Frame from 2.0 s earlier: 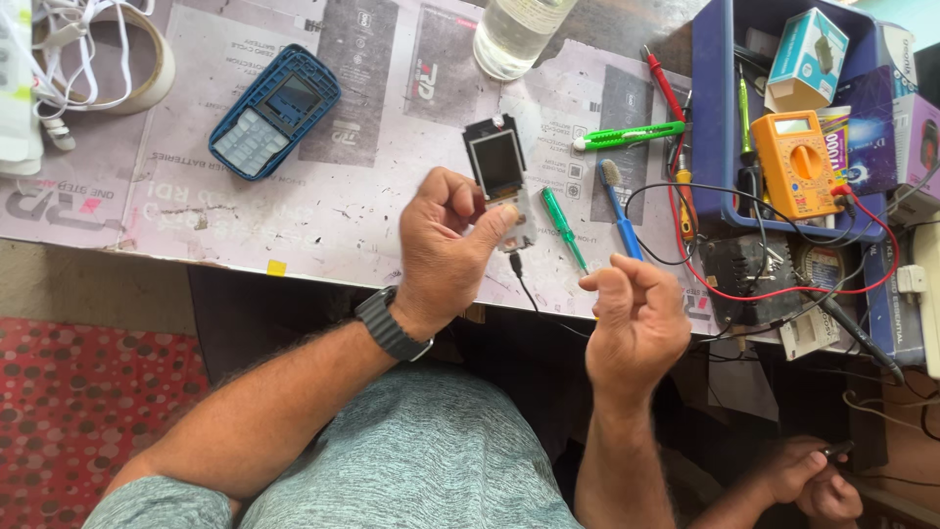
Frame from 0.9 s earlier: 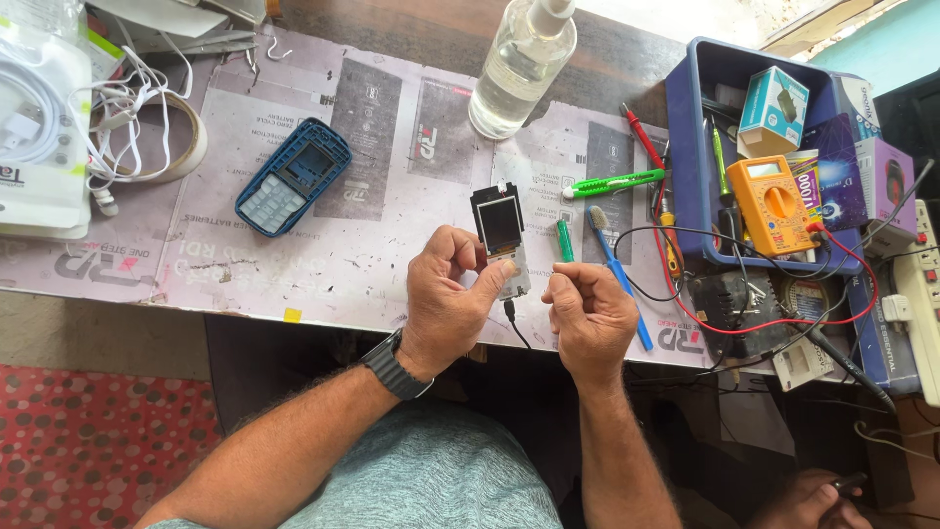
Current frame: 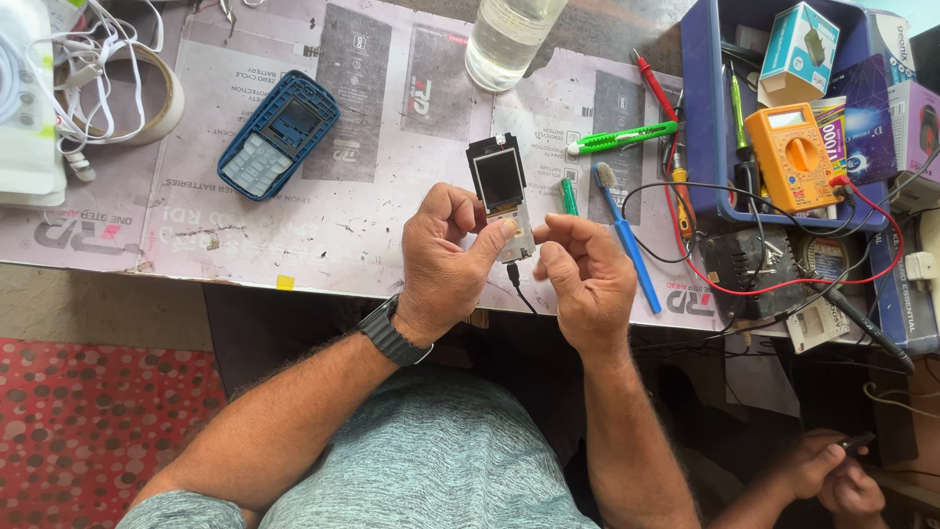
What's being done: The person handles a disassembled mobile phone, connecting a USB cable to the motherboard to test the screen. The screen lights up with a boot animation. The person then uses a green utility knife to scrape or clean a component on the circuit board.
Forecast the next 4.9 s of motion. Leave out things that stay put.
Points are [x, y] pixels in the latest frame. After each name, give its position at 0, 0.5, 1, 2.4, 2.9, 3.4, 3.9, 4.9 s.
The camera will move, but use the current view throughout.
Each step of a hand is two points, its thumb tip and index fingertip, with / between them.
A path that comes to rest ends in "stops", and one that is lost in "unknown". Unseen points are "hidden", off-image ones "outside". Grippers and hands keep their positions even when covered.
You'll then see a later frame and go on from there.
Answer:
phone motherboard with screen: [502, 197] [510, 201] [511, 211] [521, 209] [523, 210] [538, 204] [554, 204] [507, 192]
black USB cable: [517, 287] [522, 288] hidden [504, 298] [511, 302] [530, 300] [565, 305] hidden
left hand: [508, 225]/[473, 228] [516, 228]/[488, 216] [508, 229]/[511, 207] [502, 210]/[515, 202] [513, 208]/[526, 202] [524, 219]/[528, 207] [549, 227]/[520, 223] [519, 214]/[477, 233]
right hand: [549, 246]/[552, 220] [522, 244]/[529, 226] [503, 280]/[519, 234] [522, 272]/[532, 223] [525, 264]/[549, 194] [540, 265]/[602, 167] [562, 266]/[596, 174] [529, 269]/[547, 231]

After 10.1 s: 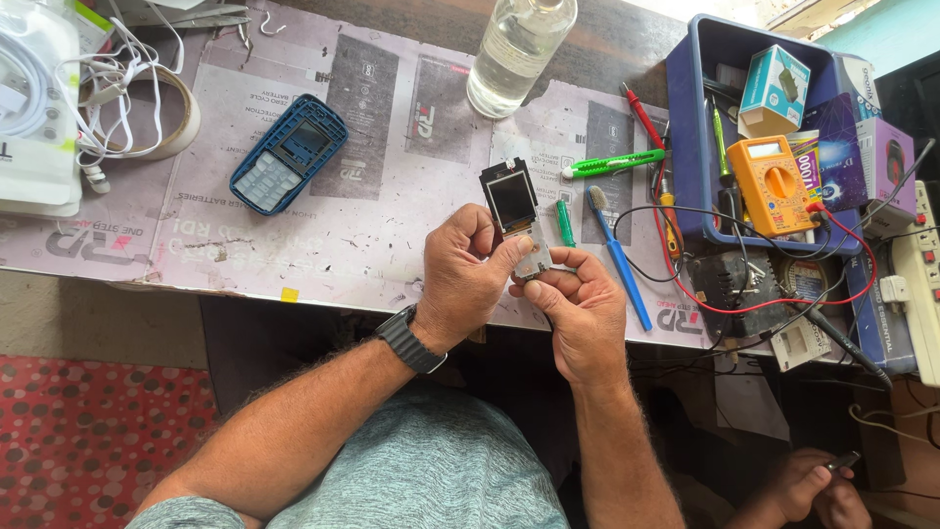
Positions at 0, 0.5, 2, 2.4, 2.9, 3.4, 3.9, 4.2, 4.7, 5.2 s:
right hand: [533, 284]/[541, 254] [532, 285]/[543, 253] [643, 266]/[632, 263] [638, 265]/[630, 266] stops

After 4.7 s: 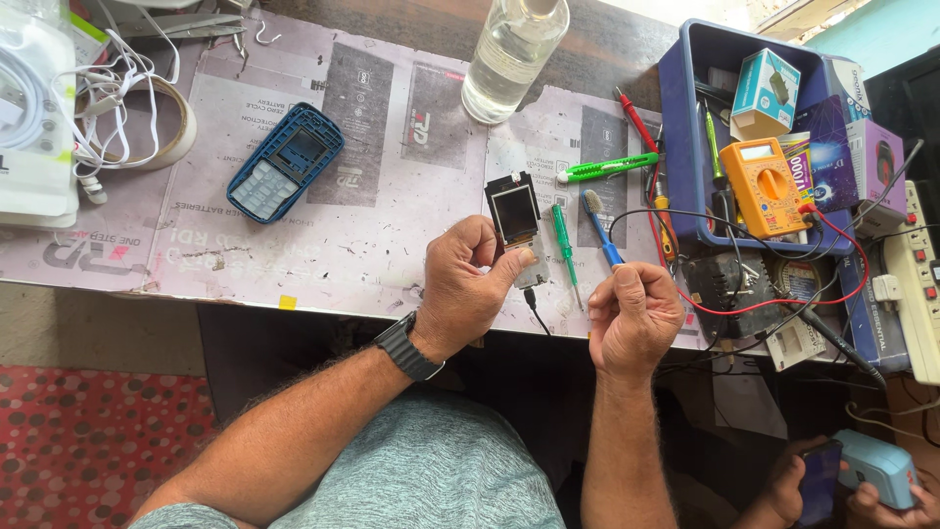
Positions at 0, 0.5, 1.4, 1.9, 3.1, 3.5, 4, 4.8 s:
right hand: [626, 269]/[622, 273] [625, 269]/[620, 274] [625, 269]/[620, 274] [626, 268]/[621, 273] [626, 269]/[620, 273] [626, 265]/[624, 270] [620, 266]/[615, 272] [514, 303]/[542, 291]

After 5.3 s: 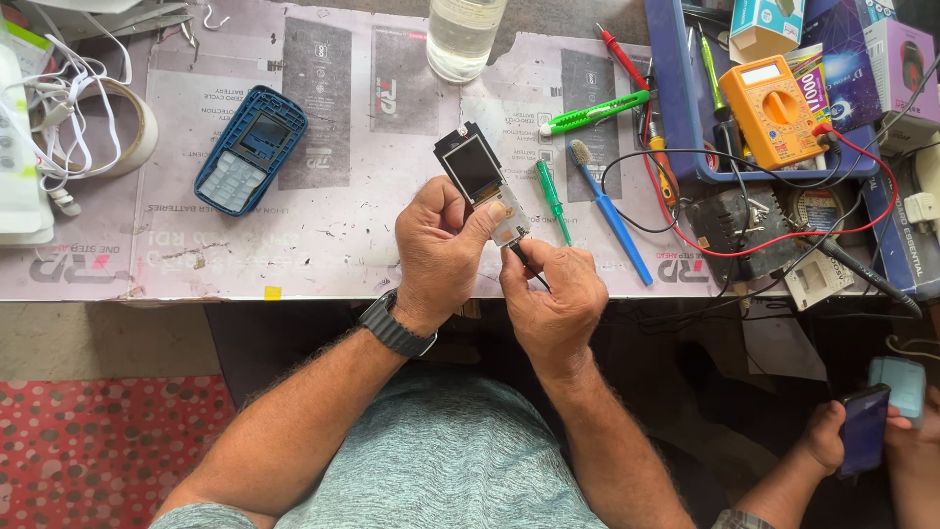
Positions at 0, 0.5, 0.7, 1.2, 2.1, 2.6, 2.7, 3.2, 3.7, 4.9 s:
right hand: [507, 252]/[518, 246] [511, 250]/[519, 250] [508, 252]/[523, 244] [505, 256]/[520, 255] [572, 226]/[588, 224] [592, 217]/[597, 223] [590, 218]/[595, 224] [592, 217]/[595, 222] [590, 215]/[594, 220] [539, 223]/[539, 189]

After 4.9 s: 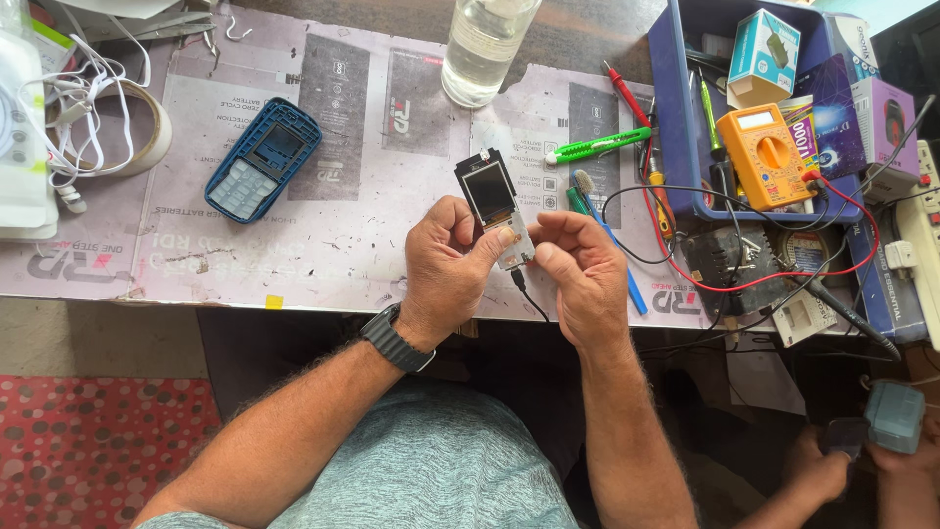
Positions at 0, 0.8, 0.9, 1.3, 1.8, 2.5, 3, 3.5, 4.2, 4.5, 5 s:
black USB cable: [524, 289] [526, 290] [526, 290] [526, 291] [526, 291] [527, 293] [534, 308] stops
right hand: [541, 250]/[543, 216] [517, 286]/[526, 217] [518, 285]/[526, 217] stops

